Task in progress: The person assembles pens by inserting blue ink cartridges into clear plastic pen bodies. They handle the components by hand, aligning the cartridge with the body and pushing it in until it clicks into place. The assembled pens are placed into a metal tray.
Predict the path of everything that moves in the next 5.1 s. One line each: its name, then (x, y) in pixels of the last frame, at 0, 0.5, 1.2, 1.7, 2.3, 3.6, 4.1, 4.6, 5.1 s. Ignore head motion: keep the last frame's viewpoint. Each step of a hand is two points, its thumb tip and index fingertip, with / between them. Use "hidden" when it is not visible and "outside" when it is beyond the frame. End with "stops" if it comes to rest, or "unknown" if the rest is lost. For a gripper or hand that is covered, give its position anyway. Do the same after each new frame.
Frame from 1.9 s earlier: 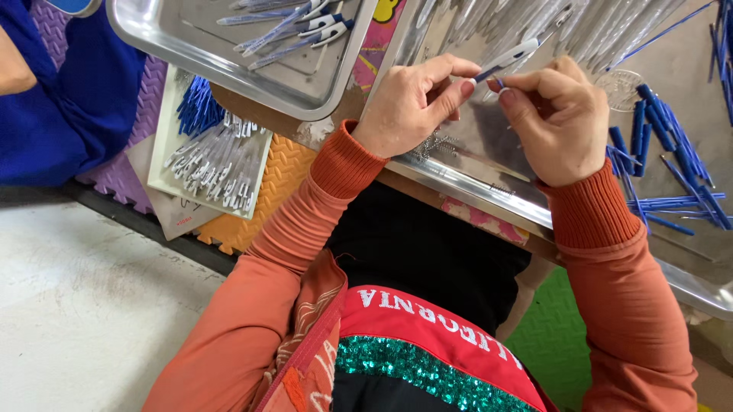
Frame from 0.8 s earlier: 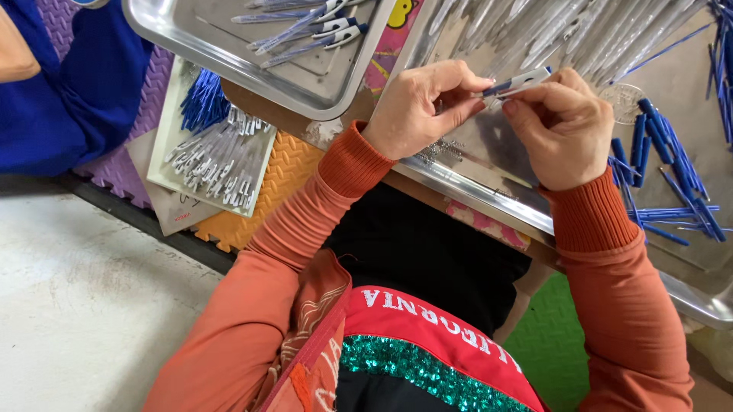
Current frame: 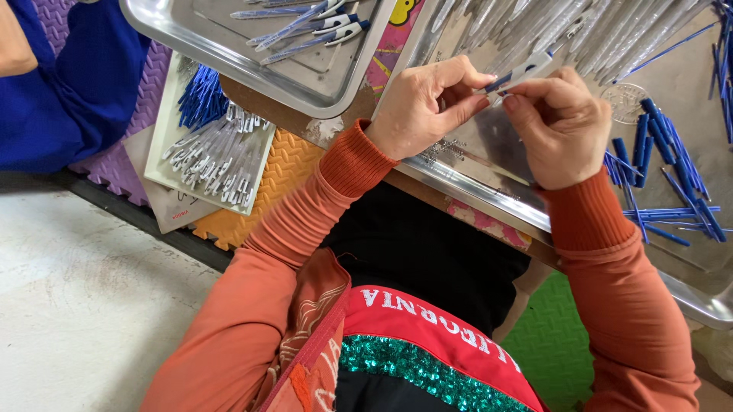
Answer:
right hand: (509, 95)/(510, 96) (512, 97)/(512, 98) (538, 76)/(542, 63) (579, 62)/(566, 81) (587, 83)/(564, 84) (516, 96)/(517, 103) (513, 96)/(513, 103) (511, 93)/(510, 95) (511, 100)/(512, 106)

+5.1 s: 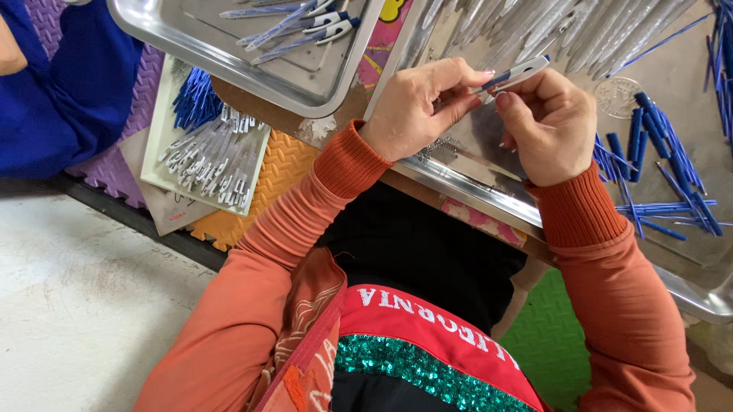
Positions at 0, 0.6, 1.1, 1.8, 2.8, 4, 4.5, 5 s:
clear pen with white clip and blue grip: (487, 86) (487, 81) (488, 85) (488, 87) (500, 99) (474, 98) stops
thin blue ink refill: hidden hidden (596, 76) hidden hidden hidden hidden (541, 123)
left hand: (481, 100)/(490, 80) (481, 97)/(486, 77) (477, 89)/(491, 79) (482, 96)/(492, 77) (479, 96)/(483, 117) (472, 98)/(489, 82) (473, 101)/(492, 82) (474, 98)/(494, 77)
right hand: (503, 96)/(504, 103) (503, 89)/(507, 95) (561, 59)/(551, 71) (523, 89)/(530, 61) (504, 93)/(504, 89) (516, 91)/(521, 85) (495, 107)/(501, 102) (501, 103)/(503, 98)

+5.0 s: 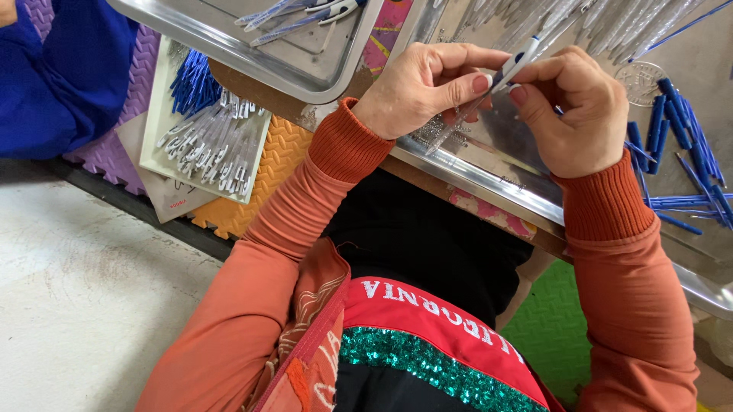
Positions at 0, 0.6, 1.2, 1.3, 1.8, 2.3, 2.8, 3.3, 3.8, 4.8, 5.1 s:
clear pen with white clip and blue grip: (487, 89) (465, 95) (472, 49) (470, 49) (470, 46) (484, 62) (516, 67) (512, 43) (516, 50) (519, 56) (515, 60)
thin blue ink refill: (559, 110) (551, 91) (549, 92) (552, 87) (550, 90) (569, 77) (599, 64) hidden hidden hidden (639, 56)
left hand: (489, 83)/(511, 60) (483, 74)/(498, 70) (486, 70)/(498, 53) (486, 70)/(497, 53) (483, 65)/(493, 47) (461, 46)/(501, 56) (483, 77)/(514, 60) (481, 70)/(502, 27) (482, 78)/(508, 40) (484, 80)/(510, 48) (481, 71)/(512, 46)
right hand: (516, 89)/(518, 83) (520, 85)/(526, 76) (513, 88)/(525, 86) (524, 88)/(525, 85) (536, 85)/(533, 70) (539, 68)/(542, 60) (581, 36)/(577, 36) (573, 61)/(570, 61) (540, 64)/(540, 64) (622, 35)/(601, 42) (598, 45)/(593, 62)

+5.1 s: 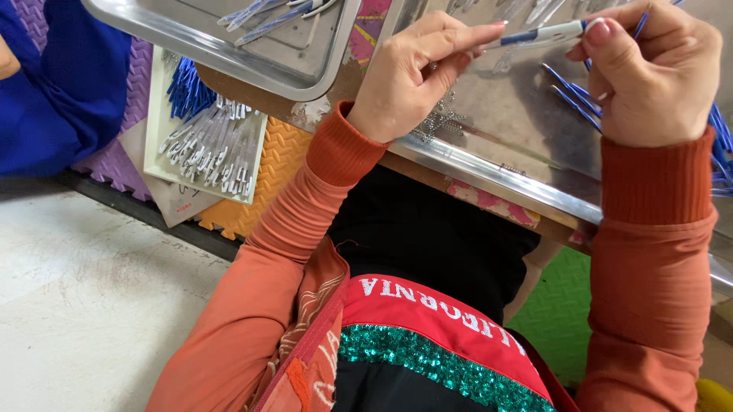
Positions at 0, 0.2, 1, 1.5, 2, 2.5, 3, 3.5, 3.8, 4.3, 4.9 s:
thin blue ink refill: (640, 25) (632, 43) (640, 46) (632, 62) (645, 37) (650, 38) (651, 41) (659, 42) (705, 32) (652, 43) (627, 42)
left hand: (470, 55)/(499, 25) (459, 42)/(500, 26) (462, 50)/(502, 25) (469, 54)/(508, 34) (469, 53)/(508, 32) (469, 53)/(507, 32) (464, 59)/(507, 41) (468, 59)/(506, 42) (469, 57)/(506, 39) (469, 59)/(508, 42) (471, 51)/(493, 37)
right hand: (594, 17)/(591, 36) (580, 50)/(574, 54) (581, 28)/(585, 24) (595, 38)/(595, 37) (593, 46)/(591, 42) (592, 38)/(591, 39) (584, 42)/(594, 42) (585, 40)/(594, 40) (631, 29)/(635, 27) (588, 41)/(594, 37) (580, 44)/(592, 30)

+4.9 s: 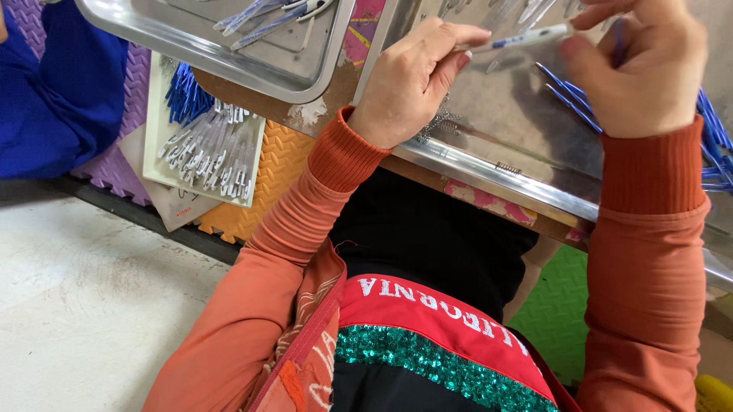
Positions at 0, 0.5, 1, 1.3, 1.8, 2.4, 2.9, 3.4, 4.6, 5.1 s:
clear pen with white clip and blue grip: (495, 45) (469, 57) (476, 48) (462, 47) (460, 49) (500, 52) (491, 36) (494, 46) (502, 48) (501, 53)
thin blue ink refill: (620, 40) (546, 72) (549, 69) (551, 68) (549, 71) (596, 54) hidden hidden hidden (649, 28)
left hand: (464, 52)/(485, 38) (456, 56)/(451, 28) (468, 57)/(466, 34) (468, 54)/(465, 34) (472, 63)/(461, 37) (480, 68)/(489, 39) (475, 58)/(482, 36) (481, 67)/(489, 45) (481, 71)/(492, 53) (476, 67)/(492, 57)
right hand: (573, 43)/(584, 29) (510, 78)/(514, 65) (563, 45)/(548, 23) (513, 66)/(517, 56) (508, 72)/(515, 68) (546, 26)/(556, 32) (525, 48)/(527, 47) (518, 51)/(524, 51) (584, 18)/(565, 13) (596, 12)/(598, 22)

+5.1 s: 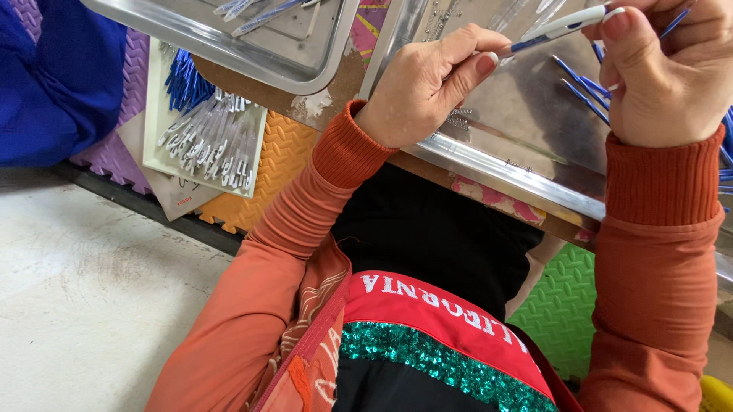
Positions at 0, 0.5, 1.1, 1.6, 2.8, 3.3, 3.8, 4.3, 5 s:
clear pen with white clip and blue grip: (515, 47) (514, 53) (511, 53) (511, 55) (509, 53) (509, 51) (504, 47) (504, 45) (495, 53)
thin blue ink refill: (673, 23) (673, 26) (668, 27) (670, 29) (654, 21) (656, 21) (648, 25) (647, 21) hidden
right hand: (617, 5)/(619, 16) (612, 10)/(611, 20) (604, 15)/(602, 32) (608, 18)/(601, 32) (601, 11)/(599, 31) (598, 17)/(596, 31) (589, 22)/(585, 33) (600, 8)/(592, 26) (559, 32)/(566, 34)

